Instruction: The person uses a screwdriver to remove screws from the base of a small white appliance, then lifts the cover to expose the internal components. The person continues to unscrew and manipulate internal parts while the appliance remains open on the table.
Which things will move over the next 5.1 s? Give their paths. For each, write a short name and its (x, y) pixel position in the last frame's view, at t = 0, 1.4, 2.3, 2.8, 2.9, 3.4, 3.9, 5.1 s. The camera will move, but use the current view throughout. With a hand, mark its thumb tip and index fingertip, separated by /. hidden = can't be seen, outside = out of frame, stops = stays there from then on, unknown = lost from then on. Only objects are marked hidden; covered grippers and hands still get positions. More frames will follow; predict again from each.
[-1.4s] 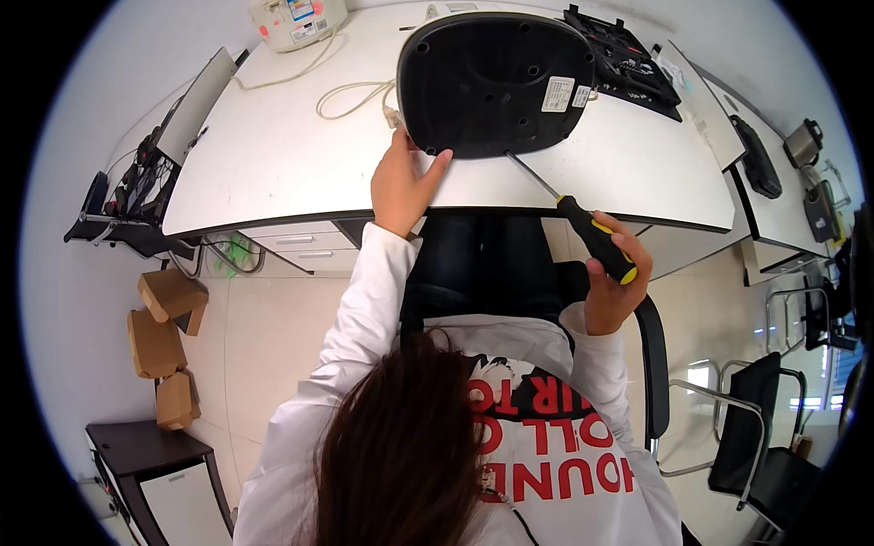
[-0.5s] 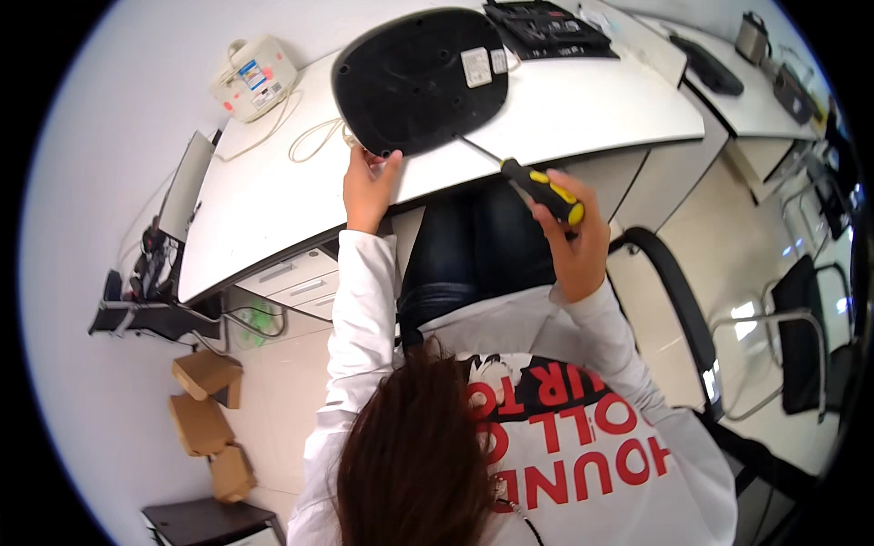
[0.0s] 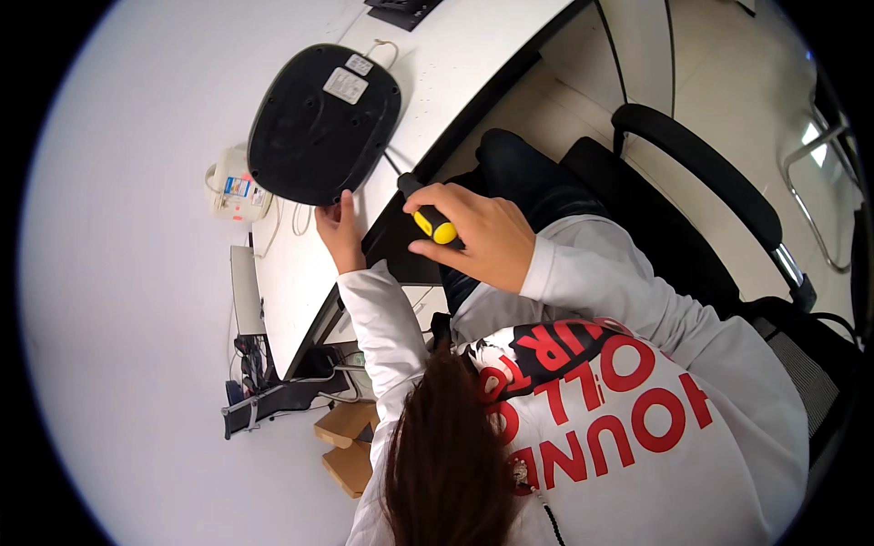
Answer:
black and yellow screwdriver: (417, 197) (424, 188) (423, 178) (421, 178) (423, 181) (425, 187) (433, 168) (445, 166)
left hand: (346, 189)/(334, 189) (341, 194)/(326, 187) (341, 194)/(328, 188) (341, 193)/(327, 189) (346, 192)/(331, 190) (405, 205)/(429, 202) (421, 167)/(462, 159) (441, 163)/(475, 149)
right hand: (418, 245)/(418, 206) (430, 231)/(435, 191) (437, 216)/(434, 183) (459, 212)/(429, 192) (467, 219)/(426, 200) (479, 215)/(436, 203) (451, 196)/(463, 148) (497, 193)/(464, 192)

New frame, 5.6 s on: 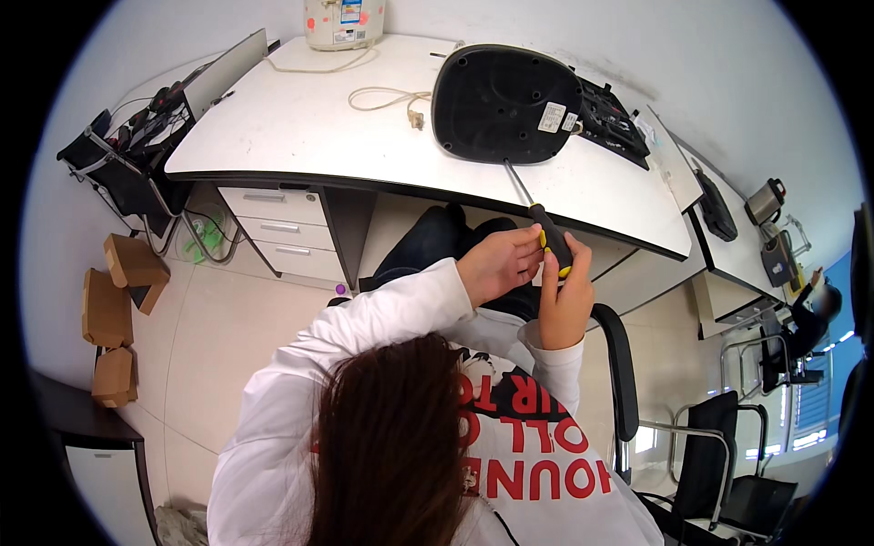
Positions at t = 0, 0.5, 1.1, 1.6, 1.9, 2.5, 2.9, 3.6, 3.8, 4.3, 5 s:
black and yellow screwdriver: (544, 225) (537, 225) (536, 227) (538, 230) (531, 229) (537, 228) (540, 225) (532, 233) stops
left hand: (533, 226)/(549, 235) (542, 222)/(562, 243) (539, 225)/(554, 243) (532, 227)/(546, 235) (531, 219)/(546, 234) (525, 223)/(546, 228) (532, 220)/(547, 227) (525, 224)/(541, 226) (528, 219)/(543, 225) (529, 225)/(543, 231) (521, 210)/(543, 229)
right hand: (552, 258)/(566, 238) (540, 266)/(544, 245) (541, 271)/(536, 252) (544, 262)/(557, 243) (536, 273)/(533, 246) (546, 275)/(537, 246) (545, 263)/(564, 240) (532, 266)/(551, 249) (526, 274)/(550, 243) (540, 262)/(565, 237) (516, 268)/(543, 240)

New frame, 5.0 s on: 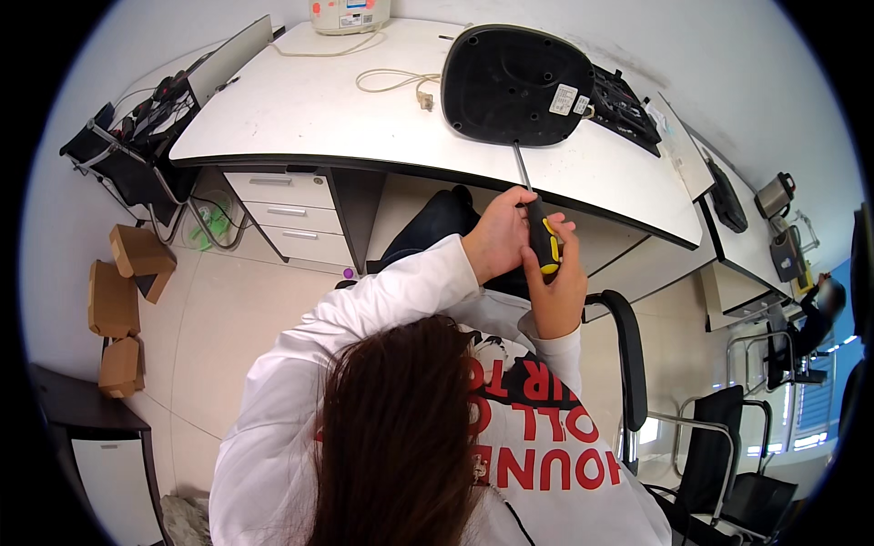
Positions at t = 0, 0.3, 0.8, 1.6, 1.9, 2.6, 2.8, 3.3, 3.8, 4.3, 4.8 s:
black and yellow screwdriver: (537, 216) (534, 214) (541, 217) (541, 220) (541, 220) (545, 225) (546, 226) (578, 238) (550, 241) (546, 237) (716, 286)
small metal screw: hidden hidden hidden hidden hidden (516, 142) (518, 143) (537, 137) (487, 134) (481, 131) hidden
left hand: (531, 192)/(553, 211) (542, 200)/(546, 211) (535, 202)/(554, 209) (532, 210)/(556, 211) (533, 211)/(556, 212) (537, 214)/(557, 216) (538, 216)/(558, 218) (528, 190)/(553, 195) (475, 125)/(487, 127) (474, 123)/(480, 125) (452, 88)/(471, 91)
right hand: (526, 249)/(554, 221) (535, 260)/(541, 225) (526, 247)/(546, 226) (533, 246)/(542, 231) (534, 248)/(545, 234) (535, 249)/(546, 238) (536, 251)/(548, 240) (572, 276)/(587, 263) (548, 286)/(563, 274) (545, 285)/(562, 272) (722, 362)/(732, 331)

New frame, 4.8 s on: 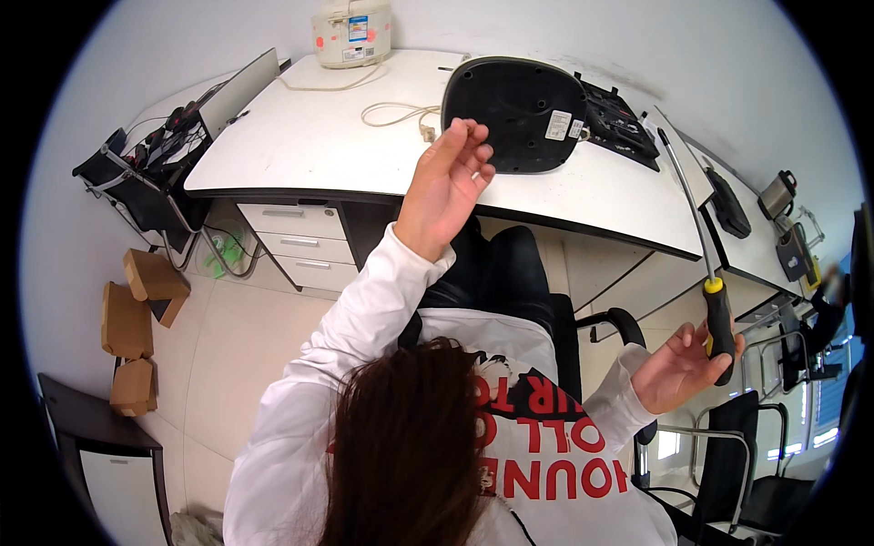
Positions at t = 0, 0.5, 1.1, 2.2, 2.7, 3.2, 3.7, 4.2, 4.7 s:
black and yellow screwdriver: (714, 293) (629, 286) (586, 245) (650, 171) (648, 172) (632, 180) (635, 189) (605, 169) (568, 138)
white desk fan body with black base: (515, 115) (515, 115) (515, 115) (515, 115) (515, 115) (515, 115) (515, 115) (515, 115) (499, 94)
left hand: (452, 124)/(470, 126) (574, 255)/(559, 256) (563, 244)/(560, 230) (487, 229)/(492, 231) (484, 214)/(486, 218) (485, 217)/(486, 202) (507, 207)/(489, 171) (513, 191)/(497, 153) (447, 160)/(456, 120)
right hand: (724, 367)/(734, 336) (592, 274)/(611, 253) (565, 240)/(574, 223) (645, 174)/(646, 168) (645, 176)/(644, 161) (633, 185)/(628, 168) (635, 193)/(631, 180) (588, 171)/(593, 150) (551, 139)/(561, 132)

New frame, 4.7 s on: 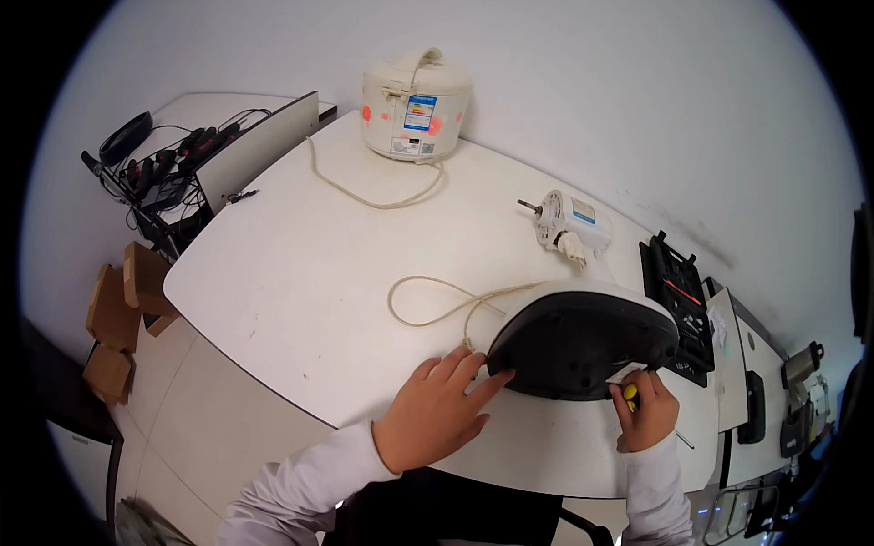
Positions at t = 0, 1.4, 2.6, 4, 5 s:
black and yellow screwdriver: (632, 397) (620, 283) (725, 352) (636, 331) (592, 366)
white desk fan body with black base: (582, 339) (556, 223) (573, 179) (574, 198) (568, 234)
left hand: (483, 413)/(512, 368) (503, 237)/(477, 227) (517, 176)/(518, 188) (519, 196)/(519, 204) (516, 237)/(503, 242)
right hand: (614, 389)/(629, 386) (600, 282)/(617, 275) (720, 410)/(760, 361) (614, 361)/(640, 346) (583, 398)/(593, 387)

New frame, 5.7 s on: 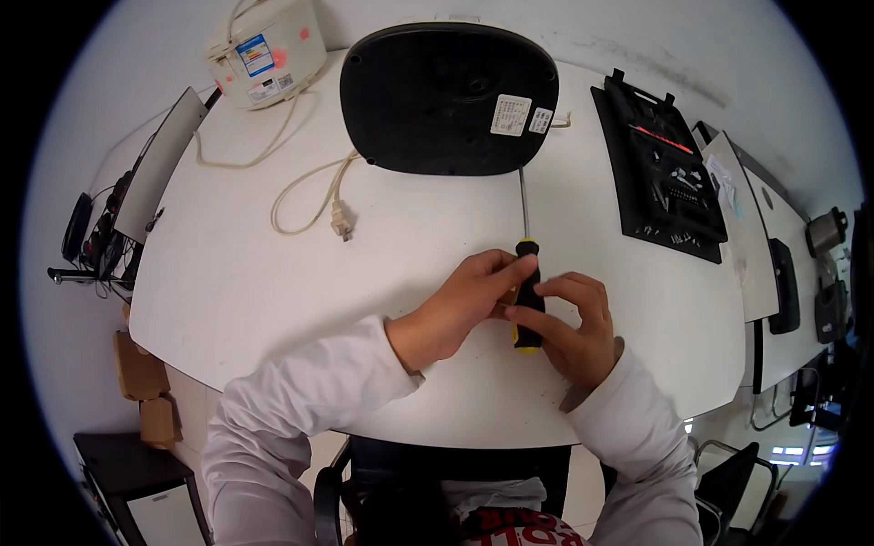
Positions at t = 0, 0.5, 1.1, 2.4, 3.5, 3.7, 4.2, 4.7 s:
black and yellow screwdriver: (527, 270) (530, 279) (533, 274) (544, 270) (541, 267) (549, 267) (545, 267) (558, 268)
left hand: (531, 258)/(531, 277) (529, 271)/(531, 262) (530, 268)/(536, 255) (544, 275)/(543, 274) (540, 268)/(545, 259) (549, 279)/(546, 268) (538, 272)/(544, 263) (558, 287)/(553, 288)
right hand: (532, 323)/(518, 314) (559, 331)/(561, 282) (555, 329)/(517, 308) (561, 336)/(515, 308) (565, 321)/(524, 300) (569, 323)/(530, 310) (564, 329)/(527, 299) (587, 295)/(529, 293)

